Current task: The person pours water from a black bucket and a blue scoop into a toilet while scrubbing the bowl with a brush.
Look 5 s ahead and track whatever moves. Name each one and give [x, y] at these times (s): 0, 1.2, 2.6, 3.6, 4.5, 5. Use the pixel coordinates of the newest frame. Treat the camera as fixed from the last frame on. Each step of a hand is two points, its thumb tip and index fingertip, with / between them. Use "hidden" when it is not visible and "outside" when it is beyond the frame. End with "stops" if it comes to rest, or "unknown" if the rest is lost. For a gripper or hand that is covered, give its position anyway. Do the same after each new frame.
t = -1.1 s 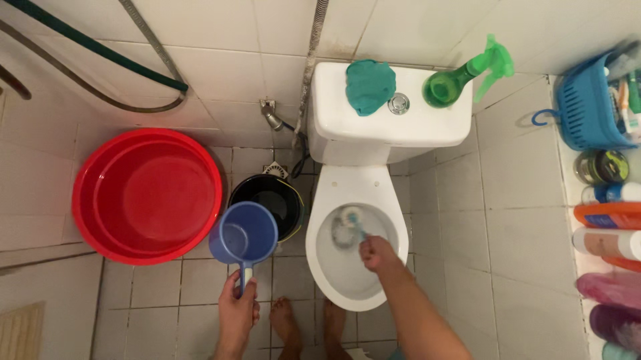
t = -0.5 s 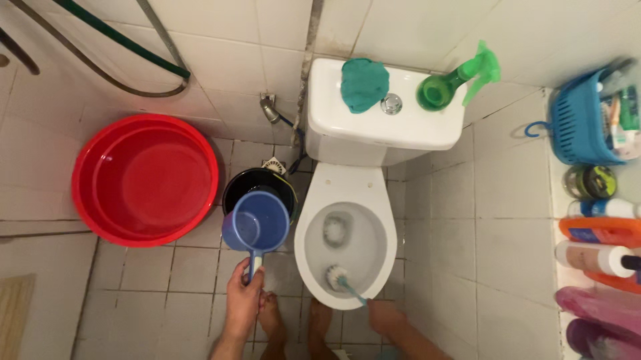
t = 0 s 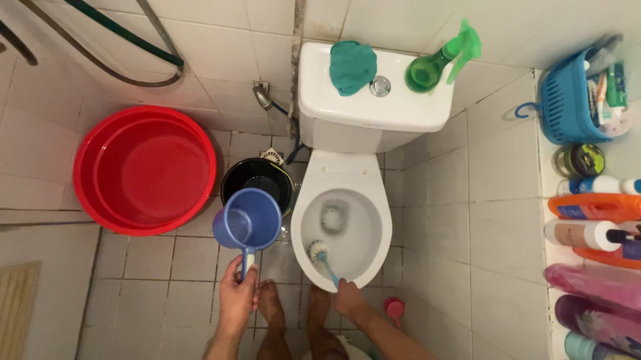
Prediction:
blue plastic water scoop: [249, 223] [255, 214] [251, 208] [216, 203] [142, 189] [97, 179]
toilet brush with light blue handle: [327, 264] [362, 226] [337, 270] [333, 228] [228, 144] [203, 137]
left hand: [256, 267]/[247, 257] [258, 257]/[252, 248] [247, 249]/[243, 240] [216, 242]/[217, 235] [160, 220]/[155, 210] [113, 205]/[115, 198]
right hand: [335, 293]/[340, 288] [375, 243]/[376, 243] [350, 292]/[352, 283] [340, 260]/[344, 261] [242, 164]/[251, 162] [212, 156]/[225, 154]

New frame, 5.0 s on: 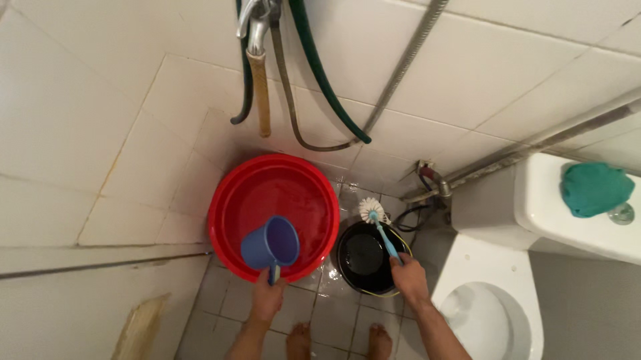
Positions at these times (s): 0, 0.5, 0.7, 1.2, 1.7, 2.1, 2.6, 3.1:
blue plastic water scoop: [271, 245] [263, 228] [267, 222] [277, 216] [297, 223] [307, 221] [312, 225] [361, 260]
toilet brush with light blue handle: [383, 232] [370, 237] [368, 232] [366, 222] [372, 228] [373, 230] [377, 242] [423, 288]
left hand: [284, 279]/[280, 267] [269, 256]/[264, 243] [276, 249]/[270, 239] [290, 244]/[282, 238] [310, 239]/[305, 235] [306, 240]/[306, 243] [303, 253]/[303, 260] [345, 290]/[342, 279]
right hand: [394, 257]/[399, 254] [379, 261]/[385, 258] [378, 257]/[384, 254] [376, 245]/[380, 242] [381, 249]/[386, 246] [381, 251]/[386, 249] [388, 268]/[393, 269] [436, 328]/[434, 325]

